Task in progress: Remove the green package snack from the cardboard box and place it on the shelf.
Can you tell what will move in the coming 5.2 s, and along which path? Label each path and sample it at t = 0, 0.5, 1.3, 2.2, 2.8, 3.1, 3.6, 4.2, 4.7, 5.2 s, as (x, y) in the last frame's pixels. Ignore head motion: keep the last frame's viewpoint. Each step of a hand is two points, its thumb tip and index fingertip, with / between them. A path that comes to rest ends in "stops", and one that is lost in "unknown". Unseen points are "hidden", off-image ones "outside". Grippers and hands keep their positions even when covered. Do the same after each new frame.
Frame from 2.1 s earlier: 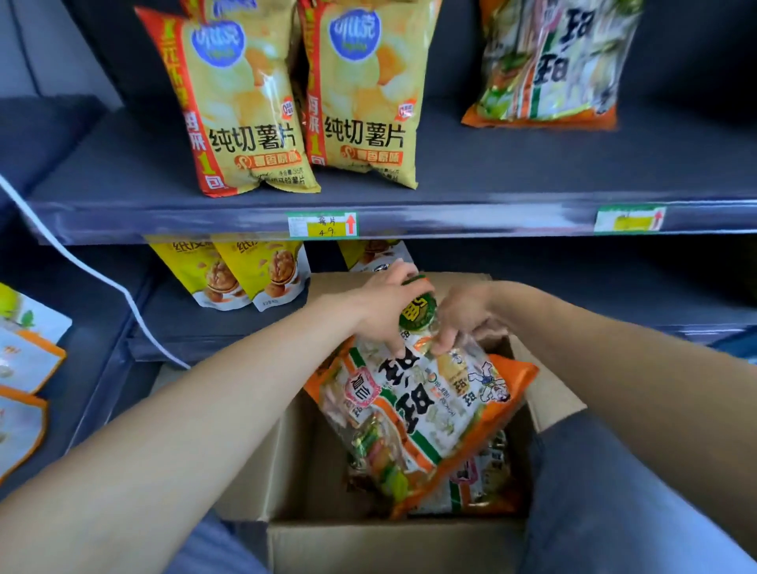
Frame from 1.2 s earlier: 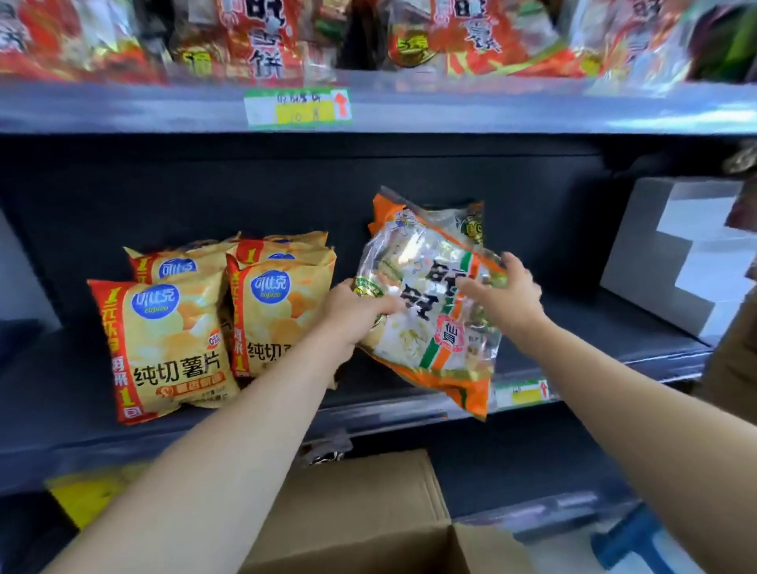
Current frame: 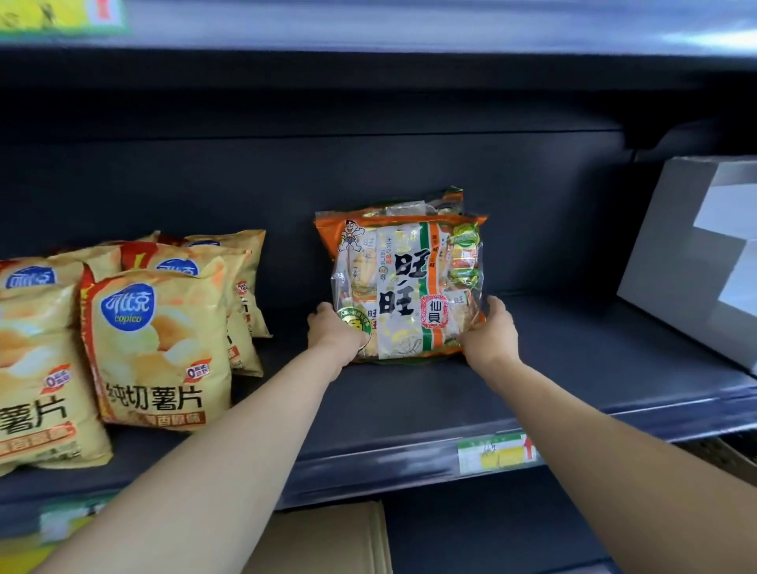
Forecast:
orange and green rice cracker bag: hidden hidden outside outside outside outside (384, 400) (415, 314) (423, 304) (421, 302)
left hand: (363, 336)/(331, 309) (344, 337)/(333, 312) outside outside outside (184, 504)/(183, 508) (293, 329)/(285, 321) (377, 335)/(363, 308) (386, 322)/(369, 300) (353, 369)/(333, 337)
right hand: (463, 326)/(477, 303) (446, 348)/(441, 319) outside outside outside (313, 531)/(380, 526) (400, 344)/(493, 334) (447, 328)/(480, 302) (455, 321)/(496, 292) (413, 362)/(421, 343)

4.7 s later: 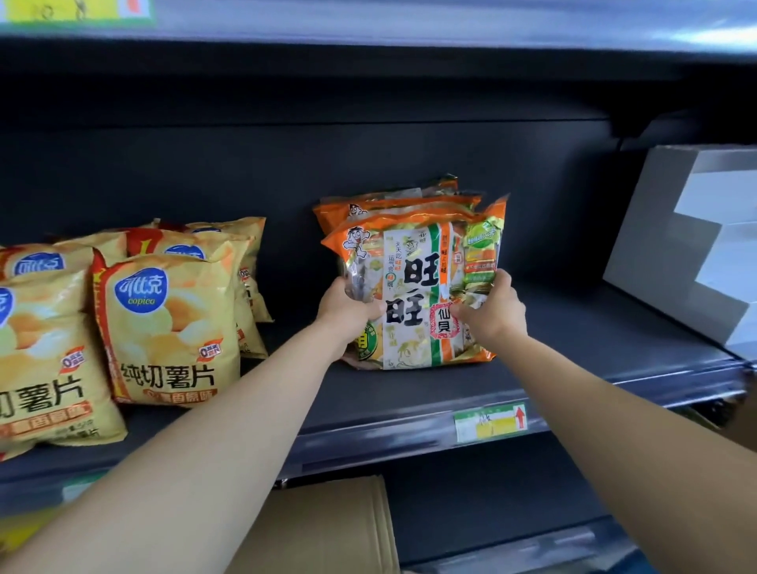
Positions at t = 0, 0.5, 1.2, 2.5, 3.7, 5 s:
orange and green rice cracker bag: (420, 288) (422, 281) (401, 213) stops
orange and green rice cracker bag: outside outside outside outside (436, 309) (427, 296)
left hand: (387, 303)/(369, 284) (357, 347)/(337, 318) outside outside (413, 365)/(364, 287) (254, 314)/(227, 253)
right hand: (451, 302)/(489, 275) (414, 339)/(420, 322) outside outside (469, 349)/(490, 308) (290, 340)/(310, 311)

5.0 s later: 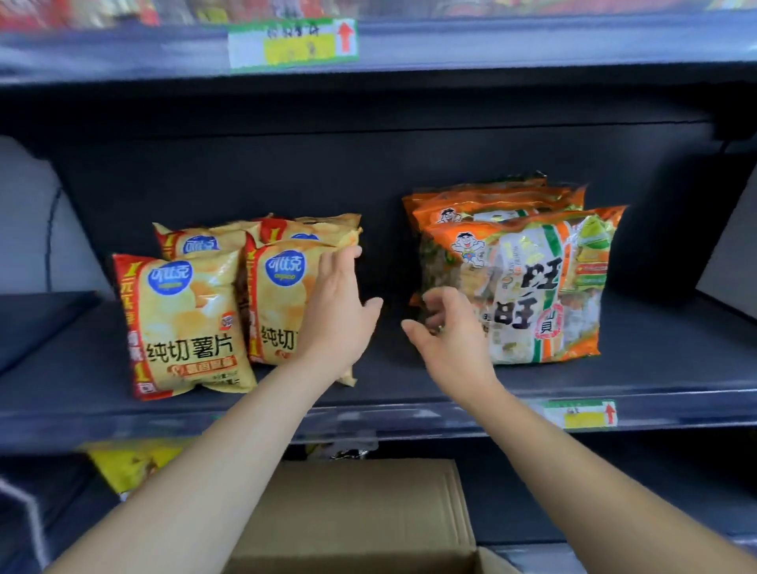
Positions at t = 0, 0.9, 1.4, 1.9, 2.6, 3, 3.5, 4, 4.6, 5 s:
yellow potato chip bag: (186, 322) (209, 300) (198, 302) (195, 304) (192, 304) (180, 304) (168, 273) stops
yellow potato chip bag: (293, 298) (312, 289) stops
left hand: (379, 293)/(360, 241) (234, 345)/(162, 283) (219, 351)/(148, 285) (217, 358)/(135, 295) (211, 354)/(131, 299) (208, 347)/(135, 285) (228, 316)/(195, 245) (285, 64)/outside outside outside
right hand: (405, 318)/(421, 294) (311, 335)/(312, 263) (298, 342)/(306, 273) (291, 369)/(300, 305) (292, 379)/(308, 309) (283, 374)/(296, 314) (275, 332)/(280, 267) outside outside outside

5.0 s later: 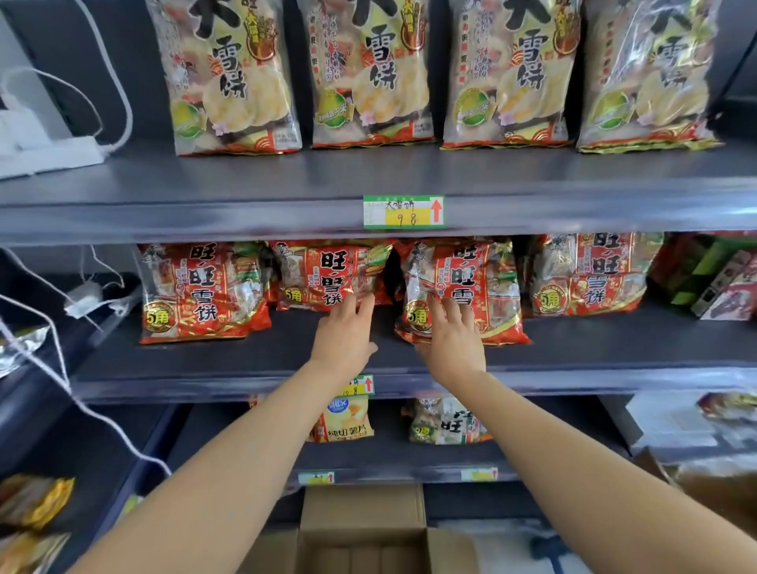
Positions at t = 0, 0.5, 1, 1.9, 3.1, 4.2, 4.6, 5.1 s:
red snow cracker bag: (461, 291) (461, 291) (461, 291) (461, 291) (467, 270) (459, 278) stops
left hand: (375, 343)/(368, 291) (315, 332)/(304, 282) (307, 300)/(287, 250) (308, 294)/(285, 251) (430, 328)/(437, 288) (498, 319)/(520, 283) (434, 313)/(438, 283) (205, 327)/(200, 297)
right hand: (417, 337)/(434, 293) (362, 329)/(375, 287) (339, 291)/(385, 264) (335, 303)/(367, 276) (466, 314)/(495, 286) (545, 318)/(566, 294) (470, 315)/(480, 292) (253, 331)/(263, 302)

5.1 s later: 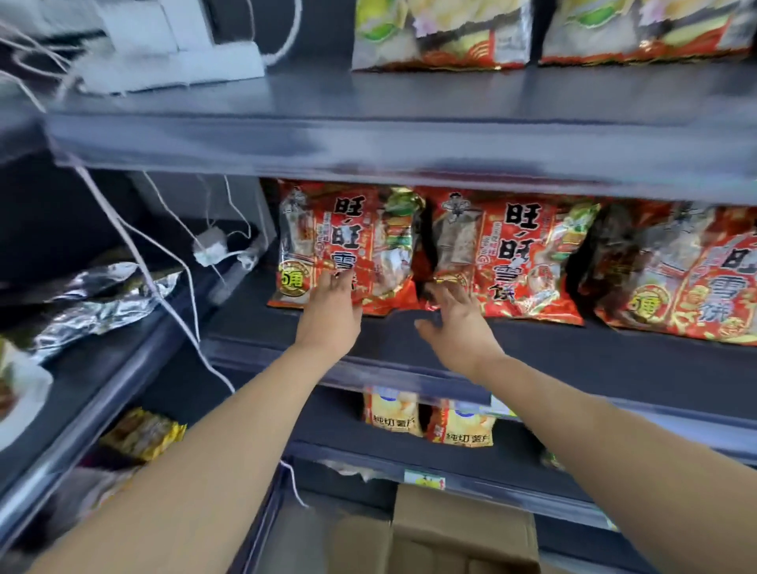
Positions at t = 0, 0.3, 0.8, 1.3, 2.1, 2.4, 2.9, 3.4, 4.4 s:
red snow cracker bag: (347, 249) (345, 247) (339, 240) (327, 244) (327, 244) (327, 244) (327, 244) hidden hidden
large silver snow cracker bag: (645, 30) (645, 30) (645, 30) (645, 30) (645, 30) (645, 30) (645, 30) (645, 30) outside
left hand: (357, 303)/(350, 264) (317, 312)/(316, 267) (327, 304)/(325, 260) (375, 323)/(384, 272) (546, 344)/(577, 293) (697, 155)/(743, 88) outside outside outside
right hand: (419, 318)/(428, 281) (357, 324)/(367, 283) (365, 323)/(373, 279) (407, 333)/(414, 297) (641, 358)/(630, 312) outside outside outside outside

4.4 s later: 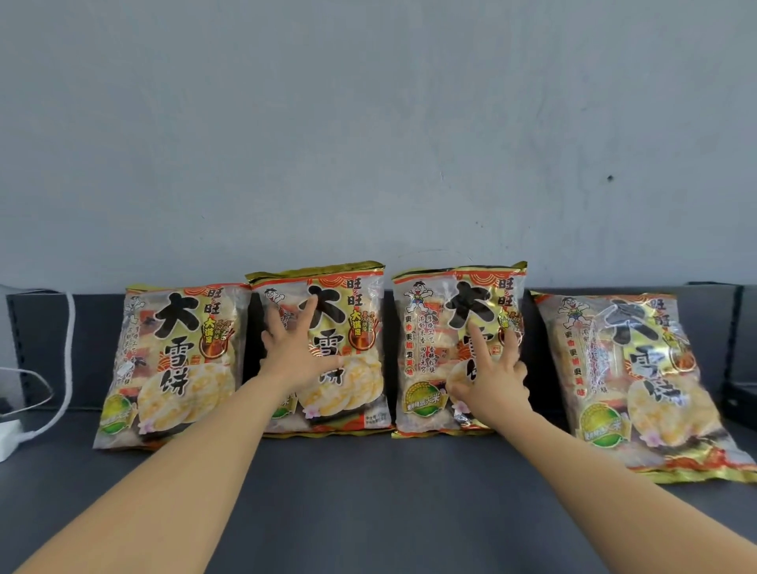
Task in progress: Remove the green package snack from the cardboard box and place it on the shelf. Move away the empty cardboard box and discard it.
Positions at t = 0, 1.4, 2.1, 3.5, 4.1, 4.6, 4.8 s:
large silver snow cracker bag: (636, 386) (607, 352) stops
large silver snow cracker bag: (174, 365) (174, 365) (174, 365) (157, 350) (78, 375) hidden hidden
left hand: (342, 357)/(312, 295) (509, 394)/(514, 342) (374, 400)/(368, 346) (197, 414)/(185, 346) (241, 455)/(247, 406) unknown
right hand: (451, 378)/(473, 320) (596, 412)/(659, 356) (456, 388)/(468, 328) (262, 428)/(298, 368) (286, 469)/(332, 403) unknown

